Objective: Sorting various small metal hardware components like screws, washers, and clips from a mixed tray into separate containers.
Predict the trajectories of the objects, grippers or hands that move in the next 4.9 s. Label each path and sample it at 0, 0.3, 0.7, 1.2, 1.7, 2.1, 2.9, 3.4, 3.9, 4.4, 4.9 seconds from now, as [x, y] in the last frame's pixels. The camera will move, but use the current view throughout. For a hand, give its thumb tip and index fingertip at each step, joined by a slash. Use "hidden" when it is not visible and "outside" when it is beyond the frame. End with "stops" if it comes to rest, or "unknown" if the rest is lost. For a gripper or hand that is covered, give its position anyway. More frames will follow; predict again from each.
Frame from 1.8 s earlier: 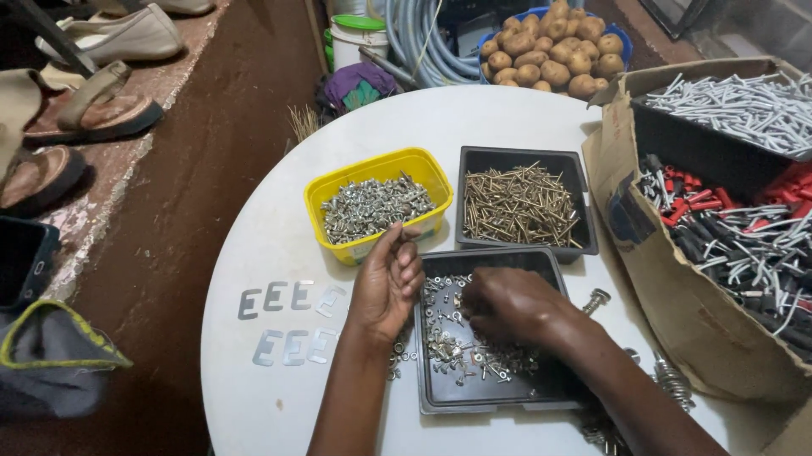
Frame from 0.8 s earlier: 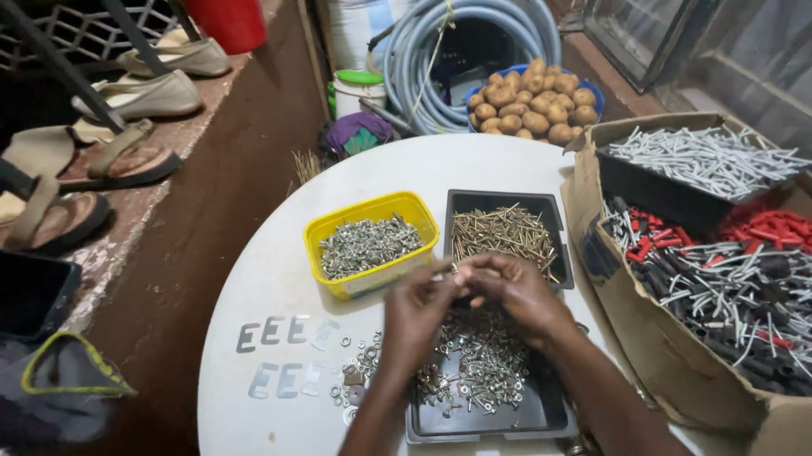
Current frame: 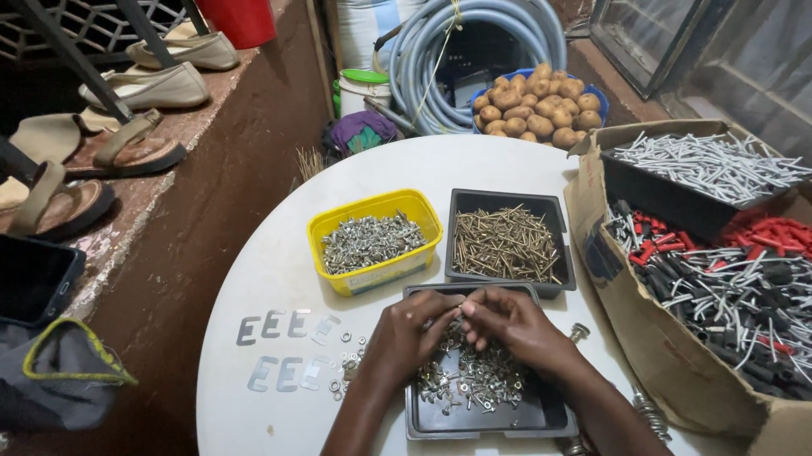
left hand: [451, 317]/[462, 301] [460, 315]/[453, 322] [461, 316]/[458, 314] [456, 314]/[452, 287] [460, 313]/[459, 308] [456, 311]/[451, 285] [452, 311]/[449, 282] [462, 307]/[458, 294] [460, 302]/[453, 313] stops

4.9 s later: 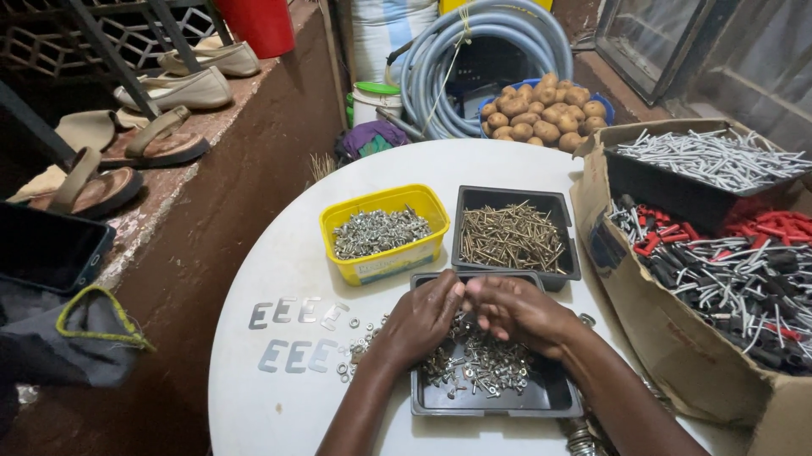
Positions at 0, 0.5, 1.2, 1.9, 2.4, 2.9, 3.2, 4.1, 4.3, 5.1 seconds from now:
small silver bolt: [464, 289] [463, 289] [462, 291] [466, 289] [464, 290] [466, 289] [463, 289] [461, 291] [461, 291] [437, 266]
left hand: [461, 289]/[455, 301] [465, 288]/[456, 300] [465, 288]/[456, 300] [462, 286]/[456, 299] [464, 287]/[457, 299] [463, 286]/[458, 299] [462, 285]/[458, 296] [461, 284]/[457, 296] [461, 284]/[457, 297] [435, 268]/[446, 279]
right hand: [474, 290]/[468, 297] [471, 286]/[464, 308] [471, 289]/[464, 296] [477, 277]/[461, 300] [476, 286]/[465, 295] [478, 274]/[464, 284] [471, 286]/[455, 304] [474, 289]/[461, 292] [472, 294]/[464, 288] [476, 288]/[473, 287]

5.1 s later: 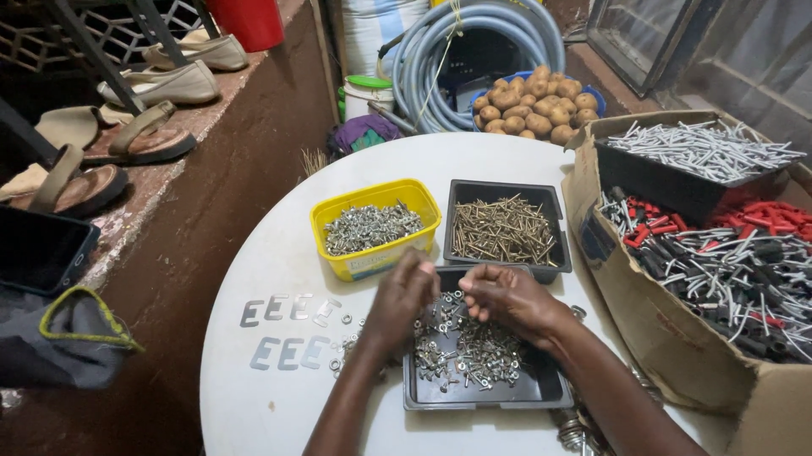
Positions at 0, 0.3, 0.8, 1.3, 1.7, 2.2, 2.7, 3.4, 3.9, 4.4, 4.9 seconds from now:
small silver bolt: [428, 263] [325, 253] [338, 234] hidden hidden hidden hidden hidden hidden hidden hidden
small steel nut: [463, 286] [405, 310] hidden hidden hidden hidden hidden hidden hidden hidden hidden
handful of small screws: hidden hidden hidden hidden hidden hidden [407, 273] [415, 273] [433, 287] [419, 274] [419, 279]
left hand: [426, 266]/[437, 276] [324, 250]/[338, 264] [336, 238]/[335, 230] [397, 255]/[392, 246] [440, 290]/[446, 284] [459, 298]/[457, 279] [403, 260]/[411, 248] [406, 260]/[433, 244] [435, 275]/[454, 261] [411, 265]/[432, 242] [480, 307]/[480, 286]
right hand: [467, 285]/[465, 284] [405, 315]/[406, 302] [397, 313]/[387, 306] [466, 303]/[463, 296] [451, 319]/[446, 311] [462, 279]/[461, 276] [459, 299]/[456, 290] [457, 314]/[456, 302] [466, 269]/[467, 269] [468, 313]/[464, 303] [497, 232]/[503, 234]

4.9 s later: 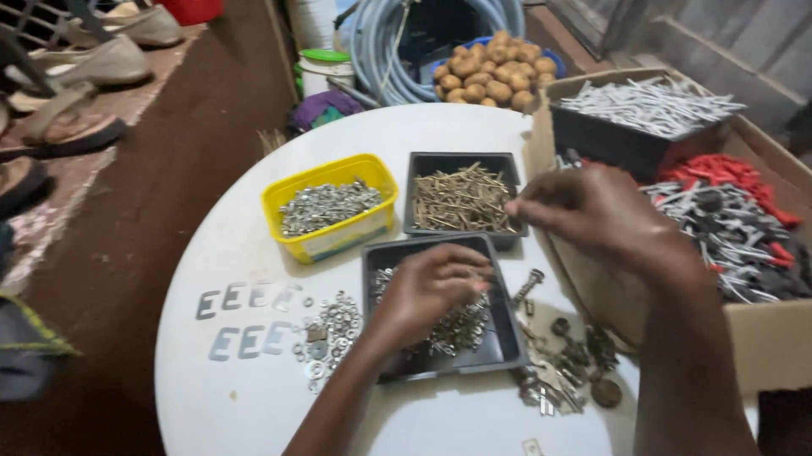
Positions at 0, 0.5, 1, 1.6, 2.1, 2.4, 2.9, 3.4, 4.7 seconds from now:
handful of small screws: [424, 260] [424, 266] [424, 271] [433, 273] [441, 274] [445, 275] [450, 281] hidden hidden
left hand: [488, 289]/[488, 267] [508, 330]/[518, 294] [419, 245]/[434, 245] [449, 250]/[434, 260] [408, 222]/[424, 235] [439, 237]/[463, 240] [439, 245]/[467, 242] [490, 263]/[479, 270] [462, 246]/[471, 279]
right hand: [507, 211]/[513, 214] [476, 214]/[491, 222] [433, 261]/[425, 238] [480, 289]/[479, 279] [477, 294]/[478, 281] [480, 247]/[483, 232] [489, 244]/[497, 232] [501, 296]/[501, 288] [481, 256]/[479, 267]

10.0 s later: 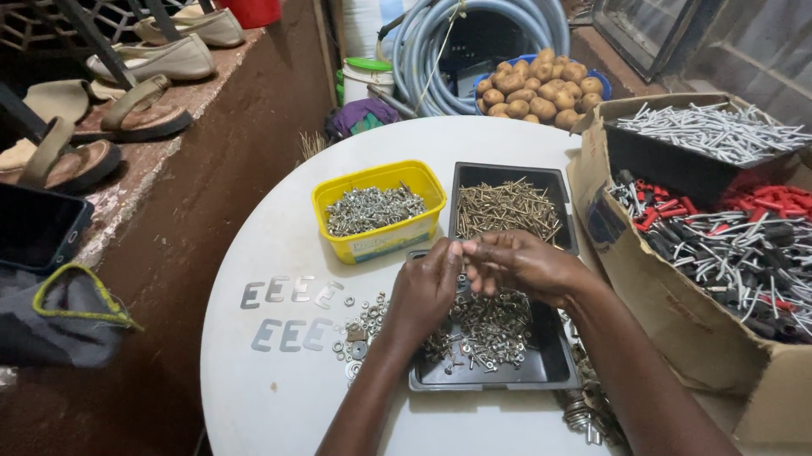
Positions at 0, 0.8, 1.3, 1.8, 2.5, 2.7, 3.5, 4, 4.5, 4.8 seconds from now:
handful of small screws: hidden hidden [444, 284] [434, 278] [313, 258] [305, 266] [336, 221] hidden hidden hidden
short silver screw: [461, 247] [446, 255] hidden hidden hidden hidden hidden hidden hidden hidden
small steel nut: [458, 253] [448, 259] [487, 217] [448, 276] [382, 258] hidden hidden hidden hidden hidden
left hand: [456, 243]/[462, 267] [441, 248]/[460, 258] [438, 250]/[470, 236] [392, 222]/[456, 220] [269, 226]/[298, 201] [279, 233]/[290, 213] [317, 182]/[343, 172] [393, 192]/[385, 186] [431, 280]/[431, 271] [445, 278]/[444, 267]
right hand: [471, 246]/[464, 266] [448, 266]/[453, 247] [494, 209]/[494, 208] [455, 283]/[447, 268] [384, 261]/[386, 261] [373, 305]/[373, 302] [459, 214]/[453, 192] [456, 293]/[451, 287] [443, 284]/[441, 273] [452, 274]/[454, 252]

